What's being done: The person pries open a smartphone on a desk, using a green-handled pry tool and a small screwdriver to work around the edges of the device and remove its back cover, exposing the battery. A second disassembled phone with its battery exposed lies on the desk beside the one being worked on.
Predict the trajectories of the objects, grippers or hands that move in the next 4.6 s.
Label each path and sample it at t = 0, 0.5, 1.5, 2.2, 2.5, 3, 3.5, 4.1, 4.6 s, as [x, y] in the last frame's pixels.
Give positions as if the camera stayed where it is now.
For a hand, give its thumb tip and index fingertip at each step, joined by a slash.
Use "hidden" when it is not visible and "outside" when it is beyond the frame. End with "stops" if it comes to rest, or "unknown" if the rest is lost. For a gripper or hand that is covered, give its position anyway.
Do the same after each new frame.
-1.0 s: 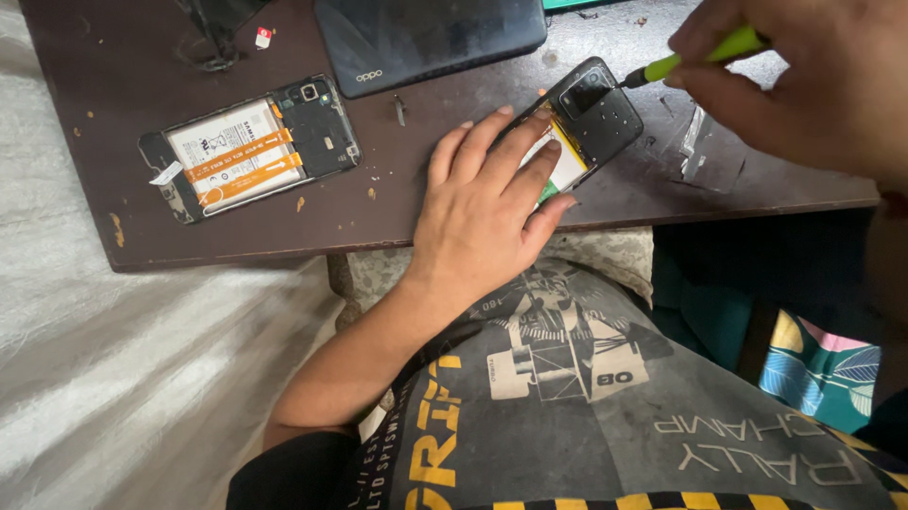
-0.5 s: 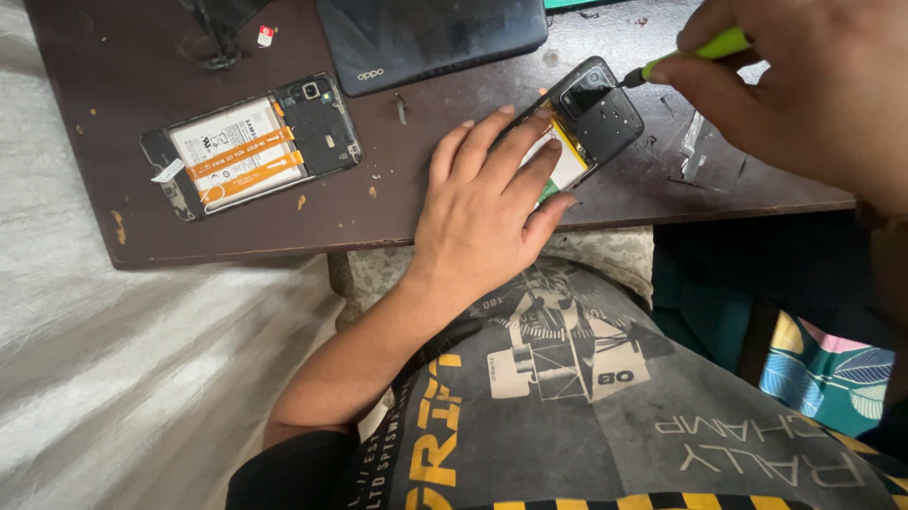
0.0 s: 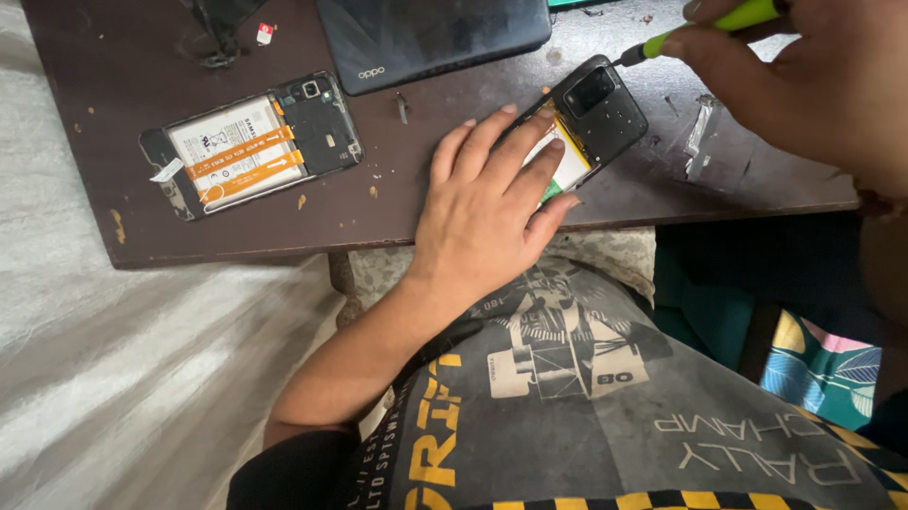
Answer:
green-handled small screwdriver: [698, 31] [691, 38] [684, 14] [677, 29] [678, 27] [679, 18] [659, 43] [643, 44] [686, 40]
left hand: [568, 203]/[555, 148] [571, 203]/[556, 146] [575, 201]/[559, 146] [579, 197]/[565, 145] [582, 198]/[566, 145] [579, 196]/[566, 141] [584, 190]/[570, 134] [580, 187]/[566, 134] [577, 185]/[564, 132]
right hand: [701, 62]/[712, 39] [673, 64]/[689, 38] [681, 43]/[689, 26] [655, 53]/[678, 32] [668, 65]/[675, 30] [647, 56]/[676, 17] [629, 69]/[651, 38] [620, 78]/[649, 33] [640, 78]/[685, 36]

